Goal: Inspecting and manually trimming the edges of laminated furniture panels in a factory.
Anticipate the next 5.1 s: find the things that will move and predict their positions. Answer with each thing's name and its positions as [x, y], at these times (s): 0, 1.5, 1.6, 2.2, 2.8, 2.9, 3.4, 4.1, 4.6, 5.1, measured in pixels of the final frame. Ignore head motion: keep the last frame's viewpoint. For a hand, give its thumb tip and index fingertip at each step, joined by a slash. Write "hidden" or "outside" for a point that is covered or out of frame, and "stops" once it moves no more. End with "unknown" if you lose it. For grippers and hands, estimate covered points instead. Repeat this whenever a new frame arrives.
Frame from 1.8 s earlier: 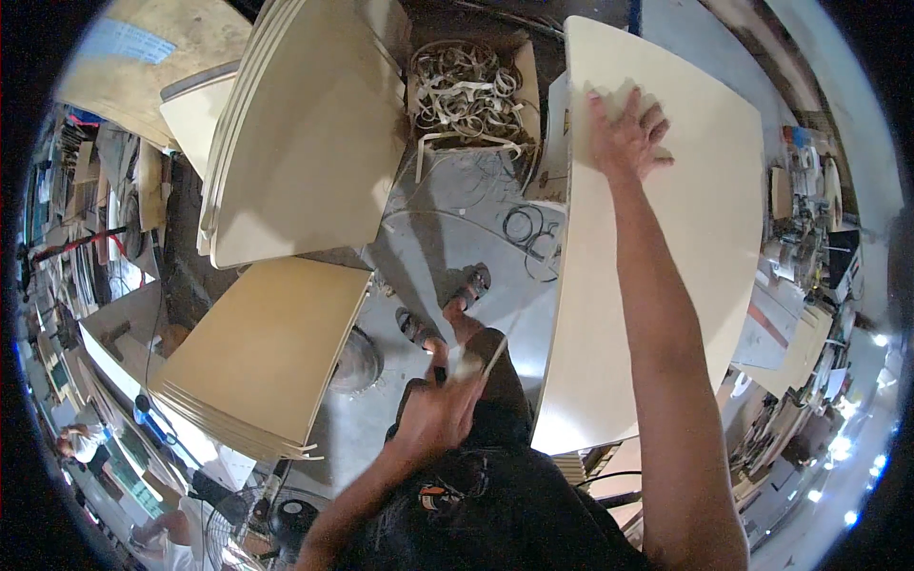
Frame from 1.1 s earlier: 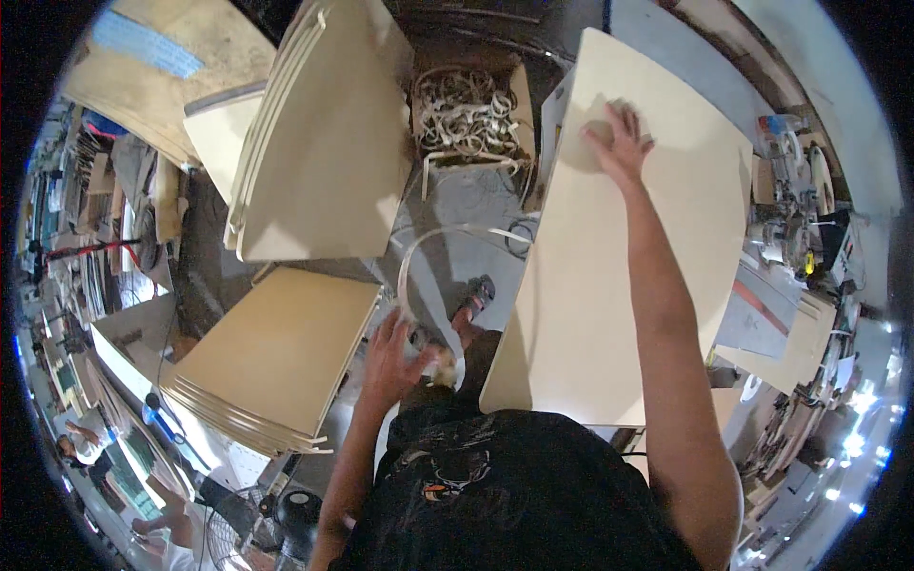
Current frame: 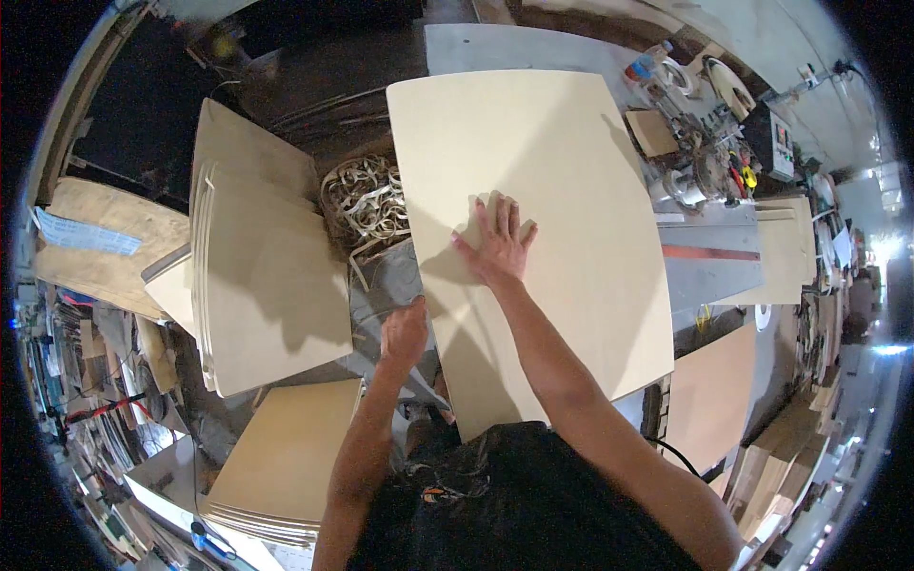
cream laminated panel: [528, 228] [537, 265] [542, 266] [542, 272] [537, 261] [548, 271] [549, 279] [530, 263] [548, 268] [566, 288]
cream edge banding strip: [426, 383] [423, 382] [429, 399] [423, 380] [434, 436] [462, 454] [523, 471] [497, 405] [510, 410] [520, 425]
left hand: [422, 310]/[423, 304] [432, 387]/[429, 341] [417, 405]/[416, 382] [408, 391]/[411, 395] [435, 298]/[435, 301] [443, 303]/[439, 308] [425, 307]/[414, 312] [426, 356]/[411, 351] [439, 370]/[421, 365] [586, 276]/[545, 239]
right hand: [453, 238]/[480, 200] [466, 393]/[479, 376] [445, 423]/[455, 425] [414, 389]/[419, 391] [442, 461]/[442, 465] [456, 484]/[455, 484] [543, 505]/[541, 507] [472, 421]/[487, 406] [493, 425]/[503, 407] [517, 431]/[521, 423]

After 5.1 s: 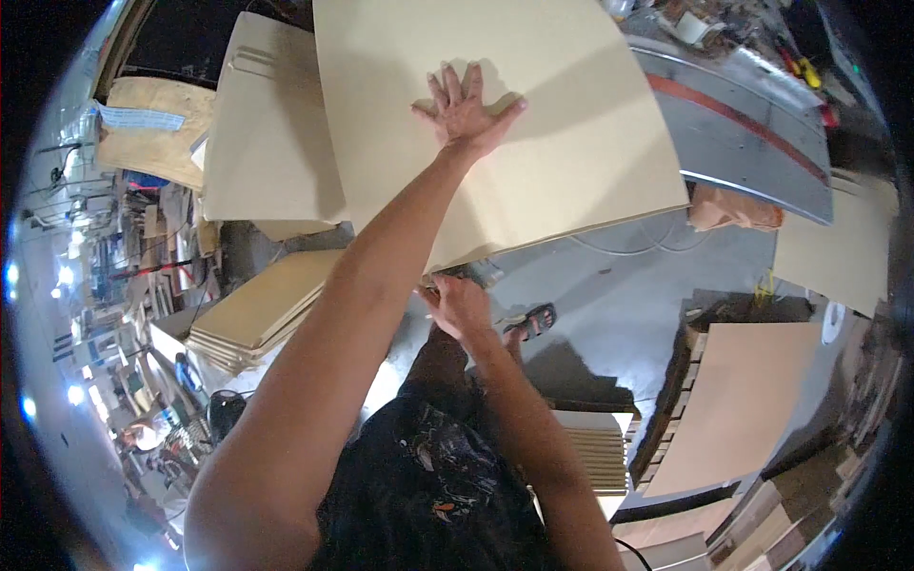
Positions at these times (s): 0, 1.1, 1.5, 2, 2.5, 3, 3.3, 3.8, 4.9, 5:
cream laminated panel: [486, 114] [484, 96] [486, 92] [484, 81] [463, 81] [461, 54] stops
cream edge banding strip: [427, 287] [641, 334] [603, 227] [587, 225] [733, 368] [662, 436] [659, 464] [194, 261] outside [235, 1]
left hand: [524, 108]/[471, 67] [489, 98]/[444, 56] [579, 101]/[537, 55] [574, 100]/[532, 55] [566, 84]/[522, 42] [621, 209]/[621, 171] [592, 473]/[613, 448] [189, 287]/[209, 273] unknown
right hand: [417, 290]/[434, 287] [685, 397]/[679, 414] [529, 234]/[552, 221] [590, 242]/[591, 255] [777, 436]/[772, 437] [667, 474]/[645, 472] [834, 472]/[803, 463] [419, 326]/[438, 259] [530, 320]/[525, 321] [526, 293]/[522, 296]

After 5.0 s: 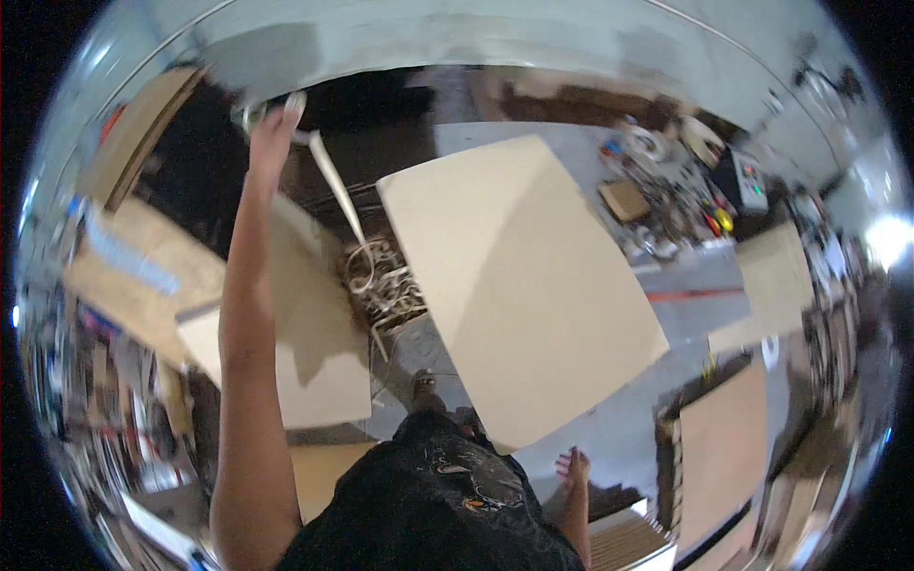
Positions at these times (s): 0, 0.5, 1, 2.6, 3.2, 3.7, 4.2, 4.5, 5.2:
cream laminated panel: [517, 283] [525, 279] [531, 375] [632, 518] [686, 456] [678, 435] [675, 432] [674, 417] [665, 434]
red utility knife: [711, 223] [711, 223] [711, 223] [711, 223] [711, 223] [711, 223] [711, 223] [726, 235] [709, 216]
left hand: [312, 117]/[310, 120] [418, 249]/[425, 257] [360, 306]/[371, 300] [556, 451]/[550, 452] [617, 471]/[611, 475] [609, 462]/[601, 465] [645, 431]/[636, 432] [727, 236]/[721, 226] [713, 215]/[711, 212]
right hand: [576, 450]/[568, 454] [582, 411]/[564, 419] [587, 493]/[571, 497] outside [709, 482]/[711, 478] [698, 460]/[701, 456] [674, 466]/[680, 459] [661, 457]/[670, 454] [646, 456]/[653, 457]

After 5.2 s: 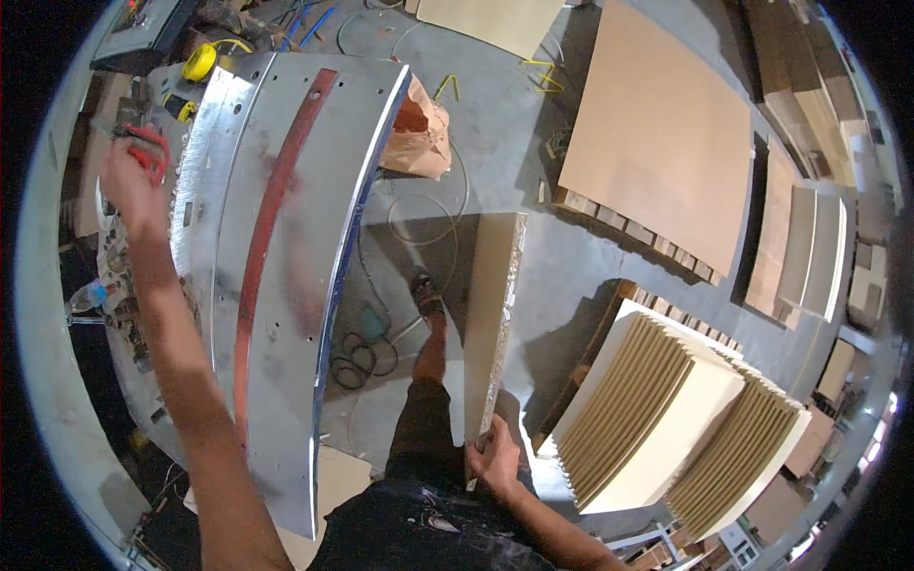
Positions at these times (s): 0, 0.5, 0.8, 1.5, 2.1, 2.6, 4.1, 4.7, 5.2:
red utility knife: [140, 140] [510, 322] [561, 269] [564, 243] [556, 302] [564, 235] [537, 372] [567, 254] [559, 256]
left hand: [134, 140]/[140, 127] [513, 357]/[503, 315] [490, 242]/[481, 237] [501, 209]/[477, 217] [496, 263]/[472, 268] [498, 207]/[470, 215] [481, 346]/[472, 353] [439, 264]/[421, 250] [491, 234]/[474, 238]
right hand: [471, 444]/[491, 415] [536, 297]/[512, 281] [542, 225]/[539, 243] [512, 222]/[528, 230] [509, 277]/[521, 282] [510, 220]/[525, 224] [499, 356]/[508, 359] [527, 239]/[543, 249] [508, 245]/[524, 253]

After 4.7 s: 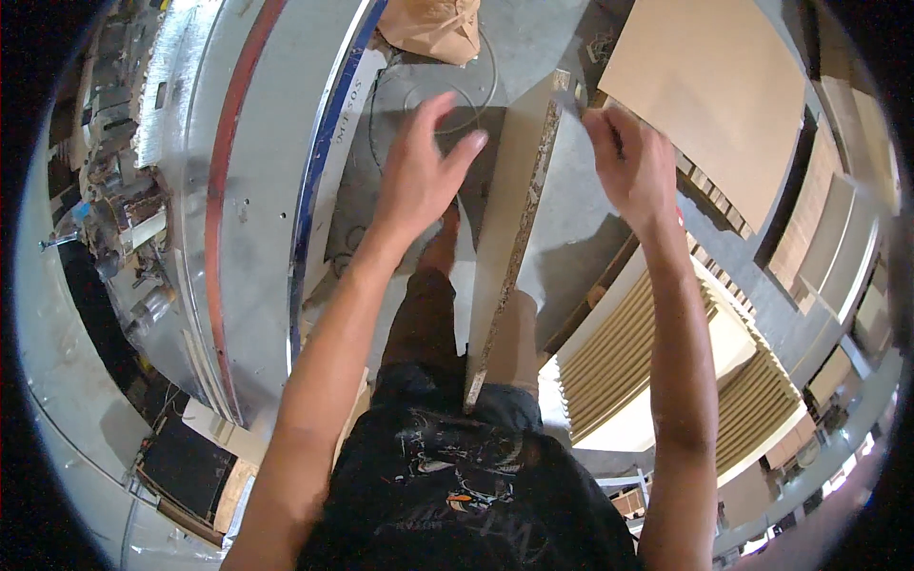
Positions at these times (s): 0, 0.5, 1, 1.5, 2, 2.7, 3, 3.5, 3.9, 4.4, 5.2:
red utility knife: [628, 160] [618, 156] [612, 222] [592, 299] [621, 237] [619, 225] [613, 255] [595, 304] [643, 240] [598, 368] [565, 560]
left hand: [478, 129]/[458, 115] [547, 107]/[524, 110] [544, 159]/[525, 162] [522, 245]/[508, 246] [545, 166]/[537, 182] [554, 147]/[534, 151] [547, 170]/[528, 173] [528, 233]/[512, 237] [557, 131]/[532, 135] [511, 277]/[492, 282] [502, 333]/[499, 334]
right hand: [591, 119]/[607, 137] [566, 124]/[584, 138] [560, 178]/[578, 192] [541, 259]/[553, 264] [572, 169]/[579, 181] [561, 168]/[578, 181] [554, 189]/[570, 202] [538, 251]/[552, 257] [565, 149]/[581, 157] [523, 292]/[532, 288] [513, 342]/[521, 340]

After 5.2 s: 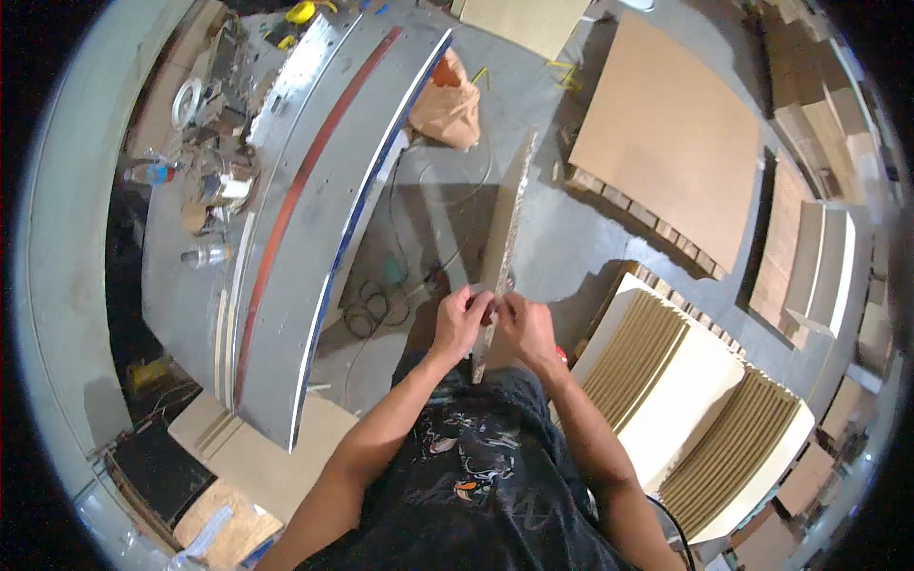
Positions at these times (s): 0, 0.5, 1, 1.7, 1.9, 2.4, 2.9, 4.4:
cream laminated panel: [503, 257] [503, 257] [503, 257] [502, 233] [500, 225] [498, 228] [515, 207] [534, 222]
red utility knife: [536, 335] [496, 365] [552, 352] [292, 223] [278, 228] [273, 243] stops
left hand: [490, 295]/[489, 302] [467, 302]/[463, 311] [345, 264]/[346, 255] [307, 211]/[288, 202] [290, 224]/[272, 220] [435, 334]/[430, 304] [491, 326]/[470, 297] [495, 376]/[487, 346]
right hand: [499, 302]/[505, 307] [480, 304]/[490, 310] [571, 252]/[558, 256] [459, 277]/[509, 258] [447, 315]/[475, 299] [456, 328]/[472, 320] [494, 261]/[500, 261] [552, 214]/[557, 219]

